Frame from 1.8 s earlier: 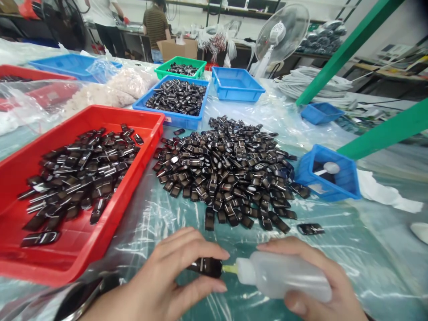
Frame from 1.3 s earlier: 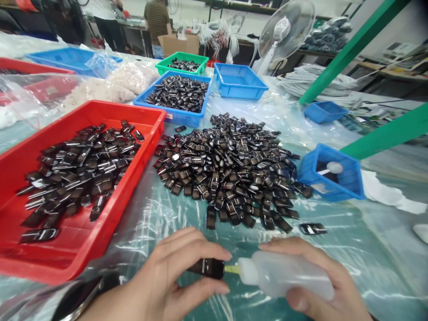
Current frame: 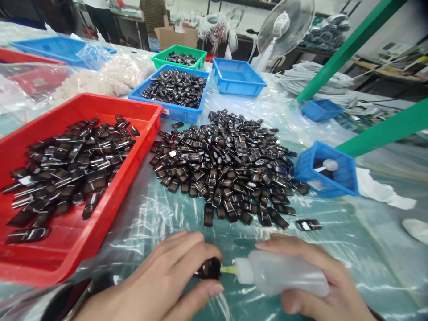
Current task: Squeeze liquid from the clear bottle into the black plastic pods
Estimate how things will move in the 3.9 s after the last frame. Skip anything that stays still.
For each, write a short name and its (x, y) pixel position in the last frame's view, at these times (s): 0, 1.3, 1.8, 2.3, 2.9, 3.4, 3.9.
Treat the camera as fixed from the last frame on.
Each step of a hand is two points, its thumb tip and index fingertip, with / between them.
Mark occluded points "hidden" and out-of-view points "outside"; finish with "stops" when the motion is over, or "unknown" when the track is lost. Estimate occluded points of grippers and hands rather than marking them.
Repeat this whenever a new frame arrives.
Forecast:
clear squeeze bottle with yellow nozzle: (281, 273) (238, 236) (215, 245) (223, 244) (253, 233) (248, 231) (248, 231)
black plastic pod: (209, 268) (197, 235) (196, 223) (195, 215) (199, 218) (200, 224) (202, 231)
white cloth pad: (417, 230) (417, 230) (417, 230) (417, 230) (417, 230) (417, 230) outside
left hand: (220, 282)/(221, 260) (200, 242)/(209, 225) (195, 222)/(209, 231) (196, 215)/(210, 226) (197, 222)/(207, 221) unknown
right hand: (277, 302)/(260, 248) (245, 254)/(269, 253) (223, 249)/(217, 221) (236, 246)/(226, 227) (249, 241)/(250, 229) (299, 243)/(308, 214) outside

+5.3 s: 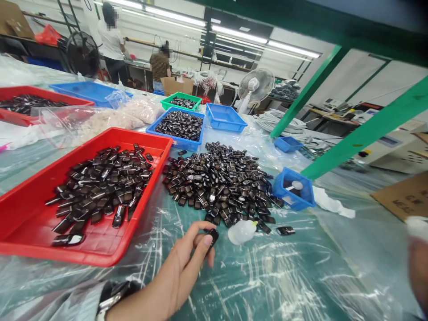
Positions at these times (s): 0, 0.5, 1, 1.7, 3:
clear squeeze bottle with yellow nozzle: (241, 232) (241, 232) (241, 232) (241, 232) (256, 233)
black plastic pod: (211, 235) (209, 234) (221, 251) (208, 231) hidden
black plastic pod: (209, 218) (209, 218) (209, 218) (209, 218) (209, 232)
left hand: (210, 233)/(215, 233) (213, 235)/(221, 228) (221, 257)/(232, 243) (191, 230)/(206, 208) (217, 225)/(217, 234)

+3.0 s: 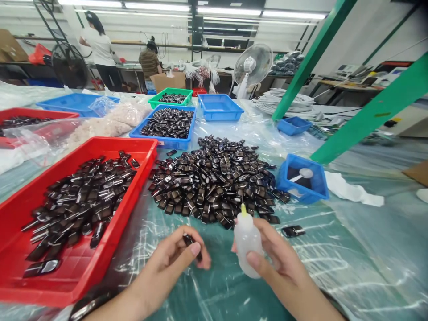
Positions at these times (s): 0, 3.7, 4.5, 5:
clear squeeze bottle with yellow nozzle: (248, 244) hidden (266, 275) (242, 234)
black plastic pod: (192, 246) (201, 263) (202, 264) (181, 231)
left hand: (199, 238)/(202, 248) (196, 271)/(211, 249) (197, 271)/(211, 251) (182, 237)/(190, 219)

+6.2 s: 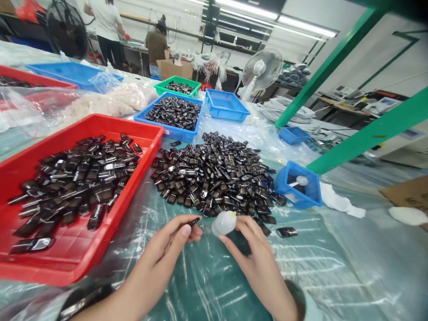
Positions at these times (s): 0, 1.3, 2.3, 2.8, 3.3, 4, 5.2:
clear squeeze bottle with yellow nozzle: (224, 223) (228, 213) (225, 216) (244, 213) (247, 223) (248, 232) (263, 251)
black plastic pod: (193, 223) (204, 248) hidden hidden hidden hidden hidden
black plastic pod: hidden hidden hidden hidden (188, 216) (182, 250) (197, 239)
left hand: (189, 224)/(199, 220) (197, 253)/(212, 237) (186, 209)/(185, 195) (177, 218)/(194, 202) (181, 221)/(192, 208) (198, 247)/(191, 247) (195, 251)/(209, 226)
right hand: (224, 232)/(226, 225) (217, 243)/(218, 248) (225, 224)/(228, 204) (240, 221)/(244, 206) (248, 226)/(239, 211) (248, 235)/(237, 217) unknown

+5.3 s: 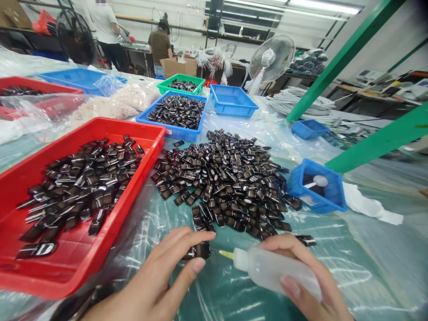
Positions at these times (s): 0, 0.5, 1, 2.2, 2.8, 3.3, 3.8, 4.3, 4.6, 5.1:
clear squeeze bottle with yellow nozzle: (276, 272) (273, 273) (272, 272) (278, 268) (278, 268) (267, 244) (238, 230) stops
black plastic pod: (198, 251) (207, 269) (207, 273) (209, 261) (209, 262) (183, 220) (175, 216) (192, 240) (203, 265) (208, 271)
left hand: (197, 264)/(213, 237) (204, 279)/(223, 253) (210, 281)/(228, 254) (203, 270)/(219, 244) (202, 270)/(217, 247) (180, 232)/(191, 214) (174, 220)/(186, 208) (186, 247)/(200, 230) (192, 267)/(210, 248) (195, 278)/(217, 260)
right hand: (281, 266)/(262, 252) (283, 265)/(260, 256) (277, 259)/(258, 258) (284, 261)/(264, 250) (283, 262)/(264, 251) (272, 248)/(255, 227) (237, 264)/(241, 255) (208, 264)/(199, 265) (223, 267)/(223, 269) (217, 270)/(219, 266)

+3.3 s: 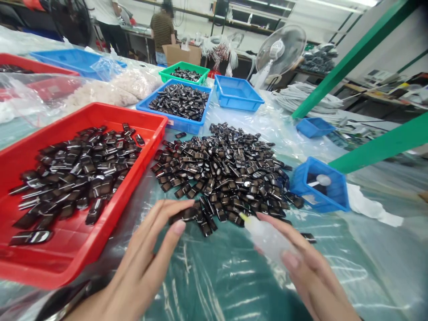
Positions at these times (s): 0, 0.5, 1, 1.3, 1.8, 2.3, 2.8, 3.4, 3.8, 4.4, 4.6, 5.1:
clear squeeze bottle with yellow nozzle: (271, 242) (240, 226) (240, 226) (240, 226) (240, 226) (240, 226) (245, 228) (226, 225) (264, 224) (283, 260) (280, 261) (280, 266)
black plastic pod: (185, 214) (177, 209) (194, 234) (206, 261) (211, 268) hidden hidden hidden hidden hidden hidden hidden
black plastic pod: hidden hidden hidden hidden hidden hidden hidden (191, 223) (190, 252) (203, 234) (205, 238) (210, 248)
left hand: (181, 226)/(194, 208) (175, 213)/(188, 201) (188, 242)/(203, 224) (193, 262)/(214, 244) (197, 273)/(222, 257) (162, 203)/(170, 175) (183, 203)/(190, 195) (197, 224)/(202, 224) (203, 244)/(189, 266) (200, 239)/(213, 227) (202, 242)/(214, 229) (208, 252)/(218, 237)
right hand: (277, 245)/(258, 223) (238, 259)/(243, 251) (210, 259)/(201, 260) (228, 264)/(227, 266) (221, 267)/(222, 263) (288, 237)/(282, 239) (237, 233)/(239, 216) (224, 231)/(216, 210) (263, 223)/(258, 206) (287, 264)/(267, 239) (279, 263)/(261, 240) (276, 274)/(260, 243)

